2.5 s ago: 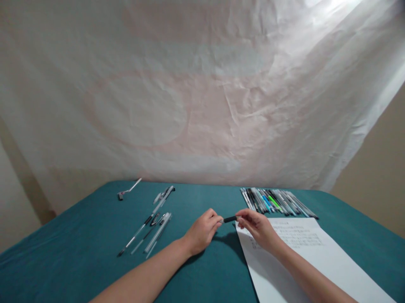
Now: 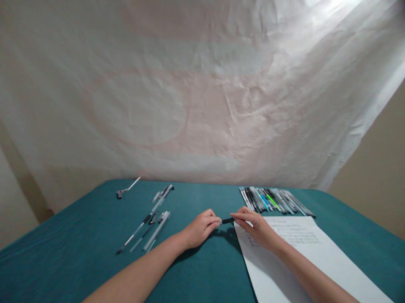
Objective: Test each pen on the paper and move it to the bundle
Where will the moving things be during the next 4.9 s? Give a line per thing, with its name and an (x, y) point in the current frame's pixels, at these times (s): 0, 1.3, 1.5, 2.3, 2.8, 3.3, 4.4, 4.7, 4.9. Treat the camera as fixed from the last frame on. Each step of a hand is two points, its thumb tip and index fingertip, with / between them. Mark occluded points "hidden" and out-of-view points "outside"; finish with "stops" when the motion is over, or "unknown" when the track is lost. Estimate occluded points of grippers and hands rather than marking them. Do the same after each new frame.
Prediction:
right hand: (238, 221)/(230, 219) (238, 216)/(242, 229) (239, 214)/(242, 228) (239, 217)/(241, 225) (240, 221)/(238, 222) (238, 218)/(245, 235) (240, 220)/(237, 219) (240, 216)/(243, 231) (241, 217)/(238, 221)

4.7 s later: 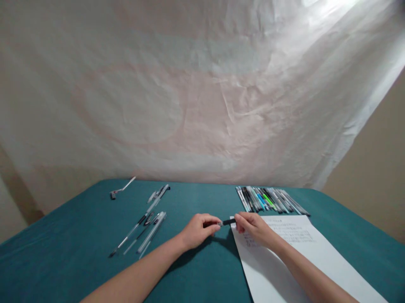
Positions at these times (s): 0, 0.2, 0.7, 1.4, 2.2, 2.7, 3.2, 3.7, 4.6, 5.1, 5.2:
black pen: (222, 223) (221, 221) (219, 219) (233, 228) (236, 241) (246, 226) (304, 228) (328, 245) (328, 241) stops
left hand: (220, 229)/(223, 227) (219, 226)/(223, 225) (218, 224)/(221, 219) (234, 235)/(240, 231) (242, 264)/(245, 246) (244, 281)/(250, 239) (244, 291)/(257, 267) (246, 287)/(258, 267) unknown
right hand: (237, 217)/(240, 232) (238, 218)/(234, 221) (236, 216)/(239, 228) (234, 221)/(234, 221) (231, 222)/(231, 222) (242, 212)/(235, 203) (286, 229)/(285, 230) (303, 242)/(303, 242) (305, 237)/(310, 244) stops

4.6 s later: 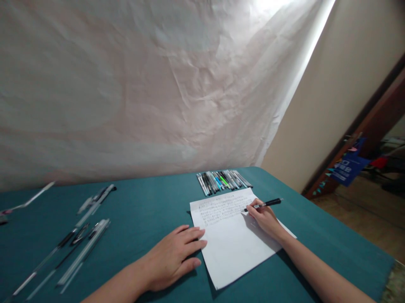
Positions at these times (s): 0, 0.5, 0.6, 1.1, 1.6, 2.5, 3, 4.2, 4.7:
black pen: (262, 205) (262, 205) (262, 206) (262, 205) (262, 204) (248, 224) (193, 225) (193, 182) (197, 189)
right hand: (248, 207)/(252, 211) (248, 207)/(251, 212) (248, 206)/(251, 212) (248, 207)/(251, 212) (249, 207)/(252, 212) (236, 216)/(231, 213) (186, 215)/(187, 214) (196, 185)/(195, 183) (179, 209)/(177, 207)

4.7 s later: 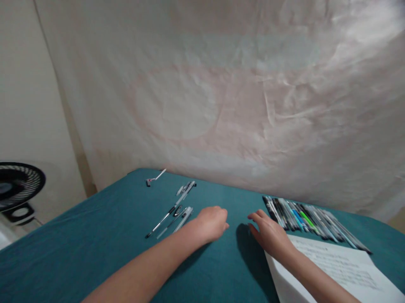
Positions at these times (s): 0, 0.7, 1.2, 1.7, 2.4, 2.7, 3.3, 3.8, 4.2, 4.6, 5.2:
clear pen barrel: (183, 221) (183, 221) (185, 230) (217, 228) (222, 233) (226, 234) (236, 217) (205, 197) (207, 199) (210, 200) (218, 208)
thin ink refill: (180, 229) (180, 229) (181, 236) (191, 239) (208, 244) (214, 246) (242, 226) (228, 228) (228, 229) (229, 229) (228, 214)
clear pen cap: (185, 211) hidden hidden (224, 220) stops
left hand: (228, 228)/(226, 223) (194, 210)/(192, 206) (198, 223)/(199, 215) (226, 230)/(227, 222) (217, 238)/(222, 236) (223, 238)/(227, 242) (242, 222)/(243, 218) (205, 193)/(209, 193) (207, 195)/(210, 194) (210, 196)/(213, 196) (216, 203)/(218, 206)
right hand: (253, 224)/(249, 220) (241, 256)/(232, 253) (241, 256)/(231, 253) (241, 256)/(232, 253) (241, 255)/(233, 252) (241, 255)/(233, 253) (240, 245)/(240, 259) (239, 249)/(235, 256) (240, 248)/(235, 256) (240, 248)/(235, 255) (239, 212)/(235, 217)

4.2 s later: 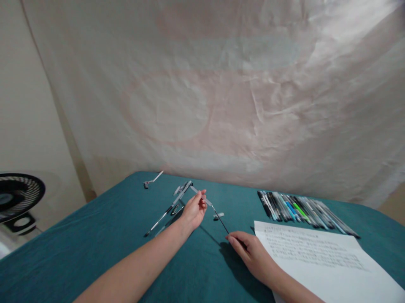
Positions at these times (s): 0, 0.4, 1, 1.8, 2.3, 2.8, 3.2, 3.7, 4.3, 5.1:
clear pen barrel: (201, 196) (204, 197) (211, 204) (210, 204) (214, 207) stops
thin ink refill: (221, 222) (222, 222) (221, 208) hidden hidden hidden hidden hidden hidden hidden
left hand: (201, 193)/(204, 192) (204, 193)/(207, 193) (210, 200)/(212, 202) (208, 201)/(211, 202) (213, 203)/(216, 205) (215, 204)/(218, 206) (216, 204)/(219, 207) (217, 204)/(220, 207) stops
right hand: (231, 239)/(228, 247) (231, 238)/(228, 246) (230, 205)/(227, 211) (223, 225)/(220, 226) (234, 222)/(234, 221) (232, 222)/(233, 221) (234, 222)/(234, 221) (234, 222)/(234, 221) (235, 221)/(234, 219) (236, 222)/(233, 222)

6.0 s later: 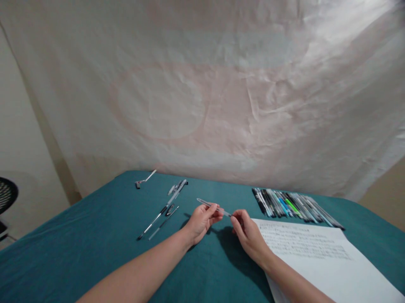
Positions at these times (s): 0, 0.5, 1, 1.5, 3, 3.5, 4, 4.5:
clear pen barrel: (213, 207) (214, 207) (214, 206) (216, 206) (222, 208) (220, 209) (244, 237) (307, 234)
small black pen end plug: (230, 215) (232, 215) (230, 214) (232, 215) (228, 227) (259, 229) (289, 231) (318, 233)
right hand: (234, 219)/(233, 220) (234, 218)/(233, 221) (234, 220)/(233, 222) (237, 216)/(235, 225) (231, 243)/(231, 247) unknown

